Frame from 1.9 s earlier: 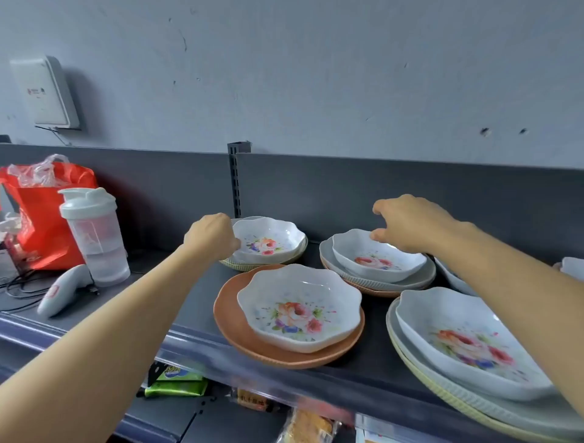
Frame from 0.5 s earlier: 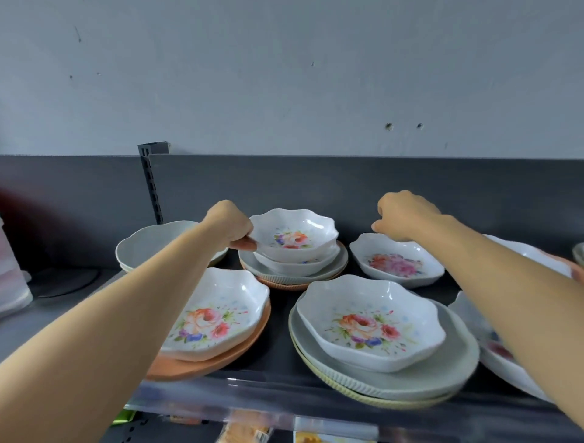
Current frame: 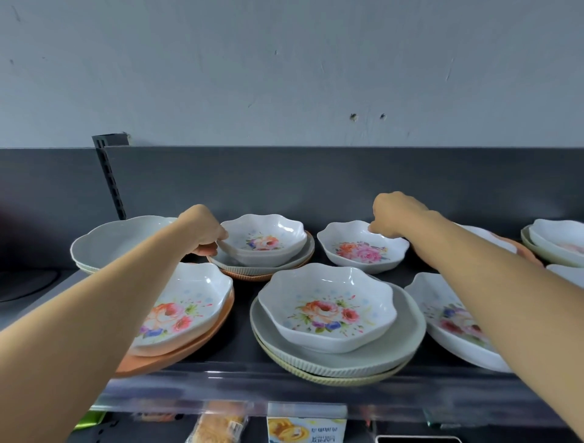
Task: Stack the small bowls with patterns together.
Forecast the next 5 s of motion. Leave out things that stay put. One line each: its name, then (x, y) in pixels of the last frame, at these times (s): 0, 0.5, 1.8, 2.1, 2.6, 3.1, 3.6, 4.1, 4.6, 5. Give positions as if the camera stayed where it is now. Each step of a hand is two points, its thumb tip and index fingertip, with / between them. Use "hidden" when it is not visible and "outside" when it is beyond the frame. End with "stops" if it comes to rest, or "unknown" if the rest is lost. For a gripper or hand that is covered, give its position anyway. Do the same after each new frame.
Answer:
white scalloped bowl with multicolour flowers: (262, 237) (264, 236) (267, 213) (306, 204) (346, 207) (318, 214) (340, 195) (396, 200) (414, 206) (416, 209)
white scalloped bowl with red flowers: (263, 256) (266, 256) (274, 236) (314, 229) (355, 232) (331, 240) (345, 222) (397, 228) (422, 234) (427, 239)
white scalloped bowl with pink peonies: (362, 247) (362, 247) (362, 247) (362, 247) (362, 247) (362, 249) (418, 212) (482, 243) (496, 245) (498, 245)
white scalloped bowl with pink peonies: (484, 239) (484, 239) (484, 239) (484, 239) (484, 239) (484, 239) (484, 239) (484, 239) (484, 239) (491, 269)
left hand: (222, 236)/(216, 240) (222, 246)/(225, 247) (221, 225)/(224, 225) (258, 217)/(265, 216) (299, 217)/(308, 217) (271, 226)/(272, 225) (291, 208)/(298, 210) (347, 210)/(350, 210) (369, 218)/(366, 215) (370, 222)/(369, 219)
right hand: (387, 225)/(388, 227) (408, 240)/(408, 238) (411, 239)/(411, 243) (443, 220)/(446, 221) (417, 235)/(435, 240) (407, 235)/(419, 236) (468, 209)/(471, 213) (542, 244)/(538, 247) (515, 257)/(519, 262) (514, 246)/(511, 255)

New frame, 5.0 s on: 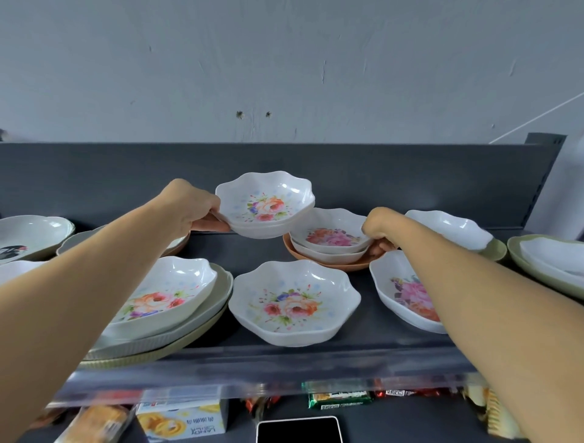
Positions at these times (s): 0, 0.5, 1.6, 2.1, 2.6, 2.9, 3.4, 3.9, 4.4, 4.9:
white scalloped bowl with multicolour flowers: (265, 201) (268, 203) (362, 197) (451, 192) (461, 209) (460, 211) (461, 212) (451, 219) stops
white scalloped bowl with red flowers: (266, 228) (269, 231) (355, 223) (437, 217) (448, 231) (447, 233) (447, 233) hidden hidden hidden
white scalloped bowl with pink peonies: (330, 232) (330, 236) (469, 217) (532, 225) (532, 225) (532, 225) (532, 225) hidden hidden hidden
white scalloped bowl with pink peonies: (328, 255) (329, 255) (455, 237) (484, 240) (484, 240) (484, 240) (484, 240) hidden hidden hidden
white scalloped bowl with rose bouquet: (294, 302) (294, 302) (294, 302) (294, 302) (294, 302) (294, 302) (294, 302) (294, 302) (294, 302) (299, 289)
left hand: (216, 214)/(223, 212) (221, 216)/(226, 212) (312, 207)/(314, 207) (395, 197)/(400, 198) (410, 211)/(410, 210) (416, 209)/(410, 216) (416, 218)/(407, 223) (364, 237)/(358, 234) (267, 272)/(254, 268) (260, 254)/(257, 253)
right hand: (373, 234)/(372, 242) (376, 236)/(370, 241) (488, 230)/(485, 230) (518, 220)/(521, 225) (508, 205)/(507, 219) (490, 210)/(500, 221) (498, 224)/(502, 225) (429, 220)/(431, 225) (380, 252)/(386, 254) (469, 262)/(486, 267)

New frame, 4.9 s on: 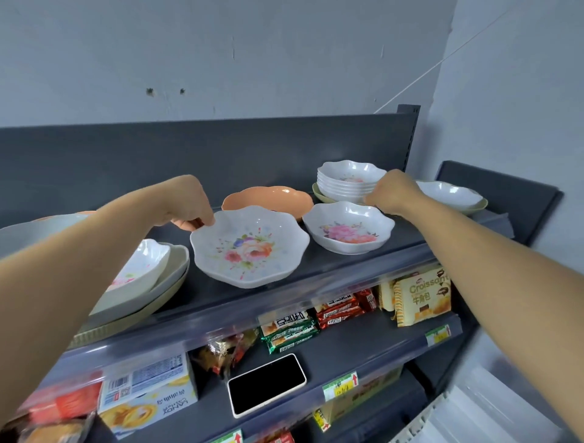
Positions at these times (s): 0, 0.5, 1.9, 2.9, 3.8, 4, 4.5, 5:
white scalloped bowl with rose bouquet: (249, 246) (346, 194) (364, 237) stops
white scalloped floral bowl: (447, 195) (447, 195) (385, 169) (354, 230) stops
white scalloped bowl with rose bouquet: (135, 272) (135, 272) (135, 272) (135, 272) (59, 239) outside outside outside
left hand: (208, 223)/(204, 223) (293, 188)/(295, 187) (305, 213)/(299, 215) (60, 274)/(27, 265) outside outside outside outside
right hand: (371, 200)/(381, 200) (442, 180)/(451, 183) (435, 163)/(435, 169) (283, 202)/(279, 206) (162, 193)/(166, 198) (80, 210)/(91, 217) outside outside

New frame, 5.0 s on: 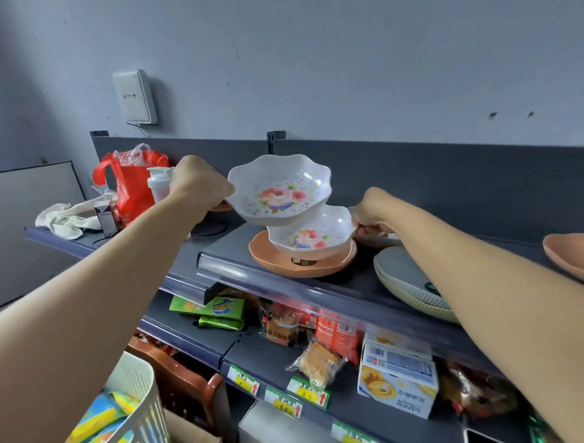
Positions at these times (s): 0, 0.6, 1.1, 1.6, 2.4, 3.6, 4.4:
white scalloped bowl with rose bouquet: (278, 189) (535, 202) outside outside outside outside hidden
white scalloped bowl with rose bouquet: (311, 231) outside outside outside outside outside outside
left hand: (228, 192)/(226, 189) (466, 192)/(462, 189) outside outside outside outside outside
right hand: (363, 224)/(360, 225) outside unknown

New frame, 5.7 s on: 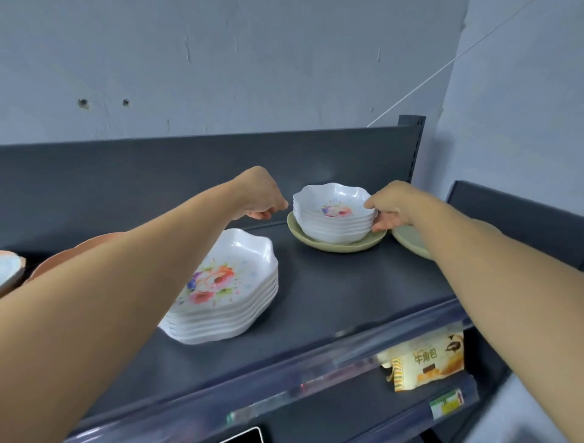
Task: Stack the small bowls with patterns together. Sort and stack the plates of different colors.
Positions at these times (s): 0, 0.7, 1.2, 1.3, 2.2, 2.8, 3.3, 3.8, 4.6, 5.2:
white scalloped bowl with multicolour flowers: (335, 203) (328, 170) (211, 207) (203, 223) (200, 235) (209, 234) (210, 233) (220, 247) (239, 210) (248, 206)
white scalloped bowl with pink and orange peonies: (219, 335) (219, 335) (219, 335) (219, 335) (219, 335) (219, 335) (219, 335) (219, 335) (244, 281) (238, 276)
left hand: (283, 205)/(279, 207) (217, 212)/(212, 214) (138, 221)/(135, 241) (133, 213)/(132, 249) (152, 226)/(161, 244) (170, 231)/(161, 246) (161, 242)/(162, 244) (158, 246)/(148, 264) (206, 216)/(208, 224) (176, 218)/(188, 221)
right hand: (367, 209)/(370, 209) (370, 188)/(360, 196) (283, 218)/(273, 230) (276, 229)/(267, 244) (278, 239)/(267, 250) (262, 231)/(263, 234) (270, 214)/(264, 210) (260, 216)/(266, 209) (290, 212)/(287, 214) (367, 218)/(367, 221)

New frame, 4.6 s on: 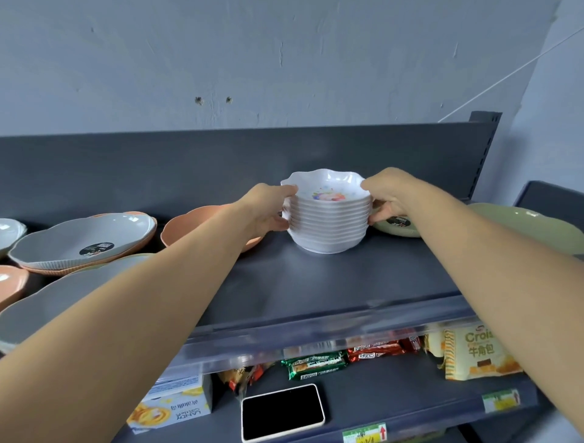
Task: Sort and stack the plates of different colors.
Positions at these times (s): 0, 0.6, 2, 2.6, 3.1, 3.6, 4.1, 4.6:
olive green scalloped plate: (400, 224) (400, 224) (411, 213) (447, 247) (442, 250) (441, 249) hidden hidden
olive green scalloped plate: (529, 229) (529, 229) (507, 179) (459, 219) (456, 228) (454, 228) (454, 228) hidden
left hand: (299, 192)/(295, 200) (279, 191)/(288, 194) (387, 231)/(395, 235) (390, 226)/(403, 234) (391, 221)/(396, 227) (369, 213)/(374, 218) (167, 215)/(173, 220) outside
right hand: (365, 195)/(361, 197) (435, 207)/(436, 209) (556, 194)/(543, 195) (502, 213)/(500, 220) (498, 236)/(496, 240) (508, 221)/(503, 218) (275, 198)/(284, 207) (241, 234)/(239, 234)

